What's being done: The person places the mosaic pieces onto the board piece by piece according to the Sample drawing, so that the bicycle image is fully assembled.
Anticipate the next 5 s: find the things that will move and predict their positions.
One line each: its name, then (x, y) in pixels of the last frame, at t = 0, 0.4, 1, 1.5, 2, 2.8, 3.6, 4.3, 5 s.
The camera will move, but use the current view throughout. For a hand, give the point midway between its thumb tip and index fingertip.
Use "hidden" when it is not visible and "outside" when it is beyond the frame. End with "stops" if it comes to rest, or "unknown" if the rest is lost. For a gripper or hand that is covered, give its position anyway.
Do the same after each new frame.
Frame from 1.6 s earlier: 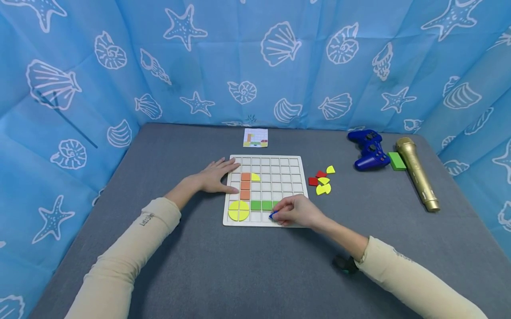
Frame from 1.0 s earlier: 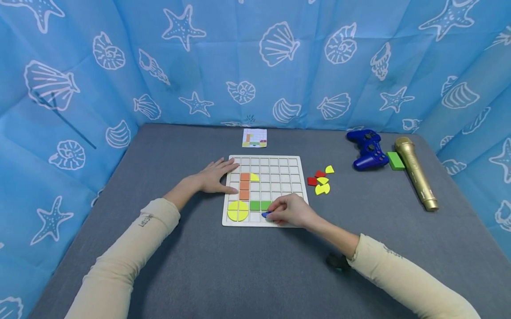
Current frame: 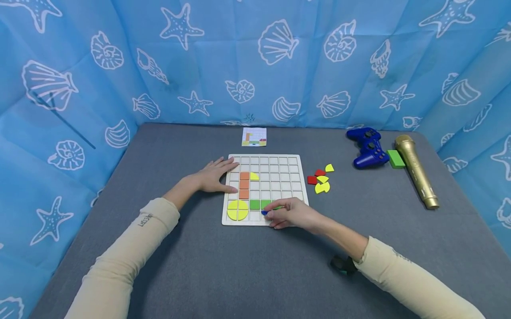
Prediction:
yellow quarter-circle tile: (326, 186) (326, 186) (326, 186) (326, 186) (326, 186) (326, 186) (327, 183) (317, 186) (303, 190)
right hand: (272, 214) (274, 210) (292, 198) (321, 182) (340, 178) (330, 184) (330, 185) (320, 187) (306, 191)

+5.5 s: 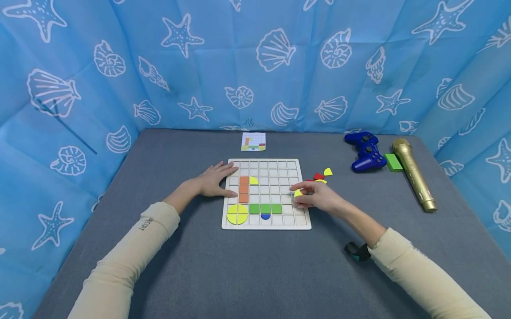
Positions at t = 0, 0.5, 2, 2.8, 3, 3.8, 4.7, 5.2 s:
yellow quarter-circle tile: (298, 193) (290, 204) (288, 209) stops
right hand: (298, 196) (294, 202) (286, 191) (288, 194) (289, 196) (302, 182) (324, 184) (319, 190)

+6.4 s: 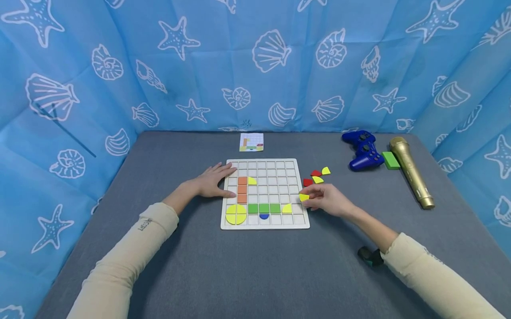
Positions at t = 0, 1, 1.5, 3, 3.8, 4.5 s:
yellow quarter-circle tile: (304, 198) (289, 216) stops
right hand: (307, 199) (296, 218) (296, 213) (310, 195) (330, 170) (319, 177)

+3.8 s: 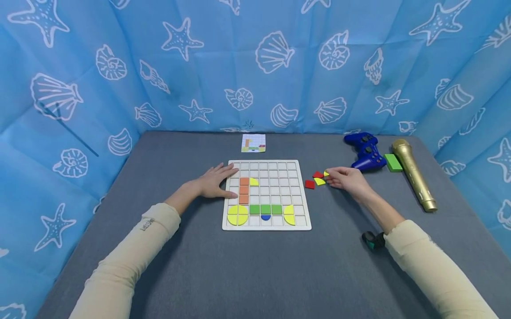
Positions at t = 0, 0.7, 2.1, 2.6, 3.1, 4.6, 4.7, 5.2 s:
yellow quarter-circle tile: (319, 181) (318, 180) (307, 196) (301, 206) (299, 210) stops
right hand: (332, 171) (321, 179) (312, 194) (304, 204) (301, 204) (340, 166) (339, 166) (333, 168)

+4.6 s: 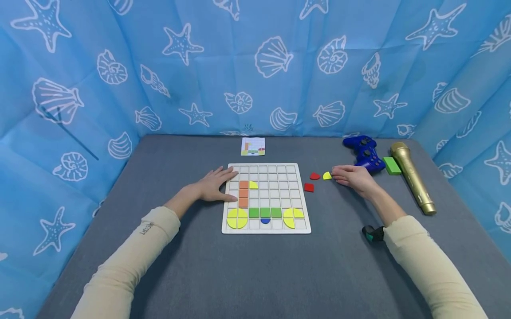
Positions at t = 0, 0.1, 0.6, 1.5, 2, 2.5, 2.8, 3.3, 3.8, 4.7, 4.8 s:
yellow quarter-circle tile: (327, 175) (327, 175) (328, 174) (331, 174) (328, 181) (324, 184) (321, 185) (316, 193) (310, 205) (303, 221) (302, 221)
right hand: (339, 168) (338, 169) (332, 170) (330, 175) (327, 183) (322, 182) (321, 183) (318, 195) (314, 207) (308, 218) (307, 218)

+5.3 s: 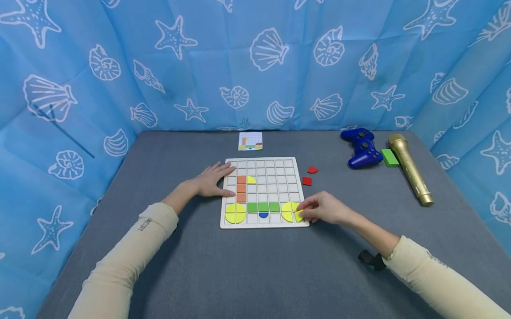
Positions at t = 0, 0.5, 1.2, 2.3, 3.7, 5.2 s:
red quarter-circle tile: (313, 169) (313, 169) (313, 169) (312, 170) (300, 188) (284, 198)
right hand: (303, 213) (303, 212) (324, 180) (315, 167) (307, 183) (289, 187)

